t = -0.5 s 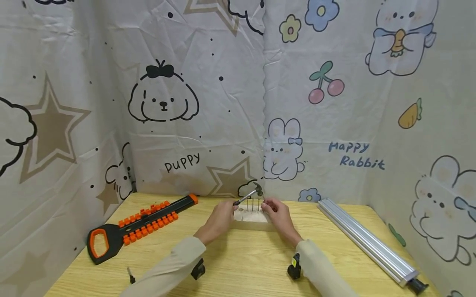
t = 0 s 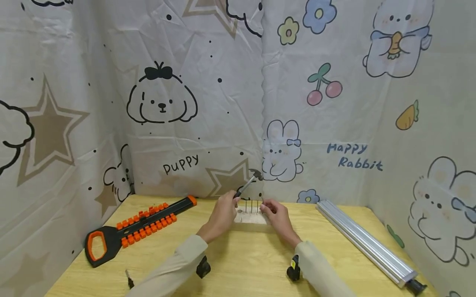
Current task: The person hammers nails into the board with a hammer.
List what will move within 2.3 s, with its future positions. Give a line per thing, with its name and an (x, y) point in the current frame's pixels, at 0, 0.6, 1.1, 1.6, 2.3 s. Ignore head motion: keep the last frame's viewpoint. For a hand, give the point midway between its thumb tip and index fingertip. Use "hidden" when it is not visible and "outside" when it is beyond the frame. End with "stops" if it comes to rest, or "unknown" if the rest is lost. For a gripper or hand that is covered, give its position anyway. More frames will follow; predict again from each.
small claw hammer with black grip: (242, 189) (231, 198) (223, 201) (215, 208) (212, 221)
left hand: (239, 202) (234, 201) (227, 204) (219, 210) (214, 224)

